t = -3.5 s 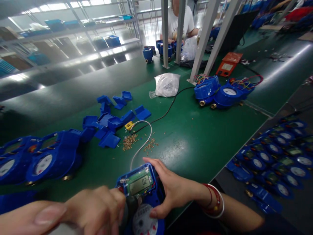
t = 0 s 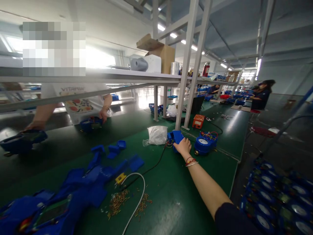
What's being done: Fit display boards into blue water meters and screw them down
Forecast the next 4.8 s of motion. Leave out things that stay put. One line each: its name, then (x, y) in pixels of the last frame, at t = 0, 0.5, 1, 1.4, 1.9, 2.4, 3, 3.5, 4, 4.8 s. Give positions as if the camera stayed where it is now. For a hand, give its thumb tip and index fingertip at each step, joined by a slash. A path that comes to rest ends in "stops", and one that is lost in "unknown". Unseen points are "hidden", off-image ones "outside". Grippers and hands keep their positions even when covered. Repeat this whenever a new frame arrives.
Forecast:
blue water meter: (176, 138) (177, 163) outside outside outside outside outside outside outside outside
display board in blue tray: hidden hidden (148, 218) outside outside outside outside (128, 225) (124, 230) (124, 223)
right hand: (177, 140)/(181, 137) (182, 157)/(180, 163) outside outside (144, 230)/(145, 210) (142, 230)/(140, 216) outside outside outside outside

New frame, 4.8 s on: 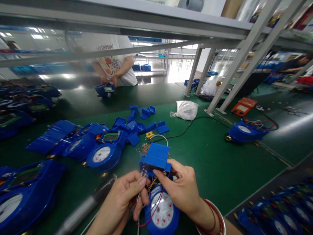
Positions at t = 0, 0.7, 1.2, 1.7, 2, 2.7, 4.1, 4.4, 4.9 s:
display board in blue tray: (156, 161) (158, 165) (153, 168) (150, 168) (151, 169) (156, 170) (156, 172) stops
left hand: (149, 177)/(147, 189) (151, 181)/(149, 195) (147, 177)/(150, 154) unknown
right hand: (155, 171)/(154, 169) (155, 174)/(155, 165) (155, 172)/(149, 162) (149, 193)/(151, 140) (143, 194)/(155, 137) (154, 175)/(157, 150) (163, 165)/(158, 155) stops

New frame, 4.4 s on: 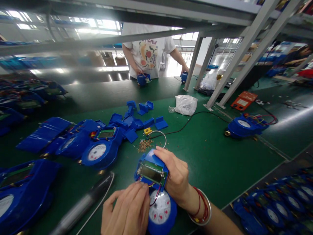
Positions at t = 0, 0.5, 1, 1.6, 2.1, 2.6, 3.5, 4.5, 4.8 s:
left hand: (144, 193)/(147, 188) (147, 193)/(148, 192) (143, 192)/(146, 187) (150, 190)/(150, 196) (150, 194)/(150, 196) (149, 195)/(150, 195) (147, 195)/(149, 195) (151, 195)/(150, 193) (149, 194)/(148, 196)

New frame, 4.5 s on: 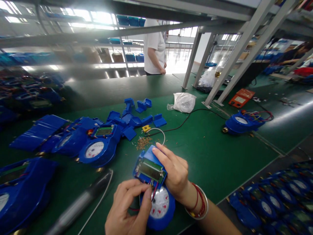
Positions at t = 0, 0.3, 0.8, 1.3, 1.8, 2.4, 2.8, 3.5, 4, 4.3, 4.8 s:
left hand: (149, 191)/(148, 189) (147, 189)/(147, 191) (144, 190)/(144, 190) (150, 186)/(148, 191) (149, 193)/(147, 190) (149, 192)/(149, 192) (148, 191)/(148, 196) (146, 192)/(144, 193) (148, 187)/(145, 191) (146, 195)/(144, 193) (144, 191)/(143, 192)

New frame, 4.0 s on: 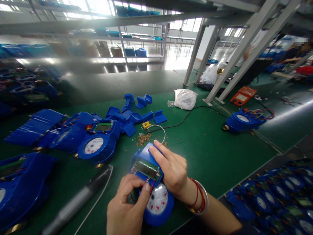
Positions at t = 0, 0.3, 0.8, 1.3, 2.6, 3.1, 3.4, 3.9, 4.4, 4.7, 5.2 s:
left hand: (149, 183)/(146, 188) (147, 191)/(145, 189) (145, 188)/(144, 189) (148, 185)/(142, 187) (142, 180)/(145, 175) (147, 184)/(143, 182) (148, 181)/(144, 181) (147, 179)/(145, 181) (146, 180)/(144, 180) (145, 181)/(144, 180) (141, 183)/(141, 181)
right hand: (158, 161)/(151, 148) (157, 159)/(151, 148) (158, 158)/(152, 148) (159, 158)/(151, 147) (154, 156)/(149, 149) (155, 154)/(150, 147) (158, 156)/(152, 145) (157, 156)/(152, 145) (156, 155)/(151, 146) (156, 154)/(151, 147) (152, 157)/(149, 149)

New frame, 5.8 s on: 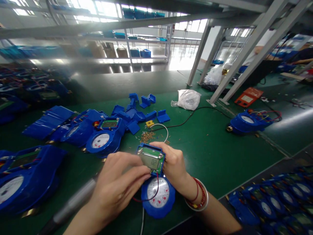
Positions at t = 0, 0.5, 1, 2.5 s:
left hand: (143, 174)/(150, 170) (142, 171)/(148, 169) (144, 168)/(146, 143) (149, 171)/(154, 149)
right hand: (154, 154)/(150, 146) (154, 153)/(149, 147) (154, 153)/(149, 147) (152, 165)/(150, 149)

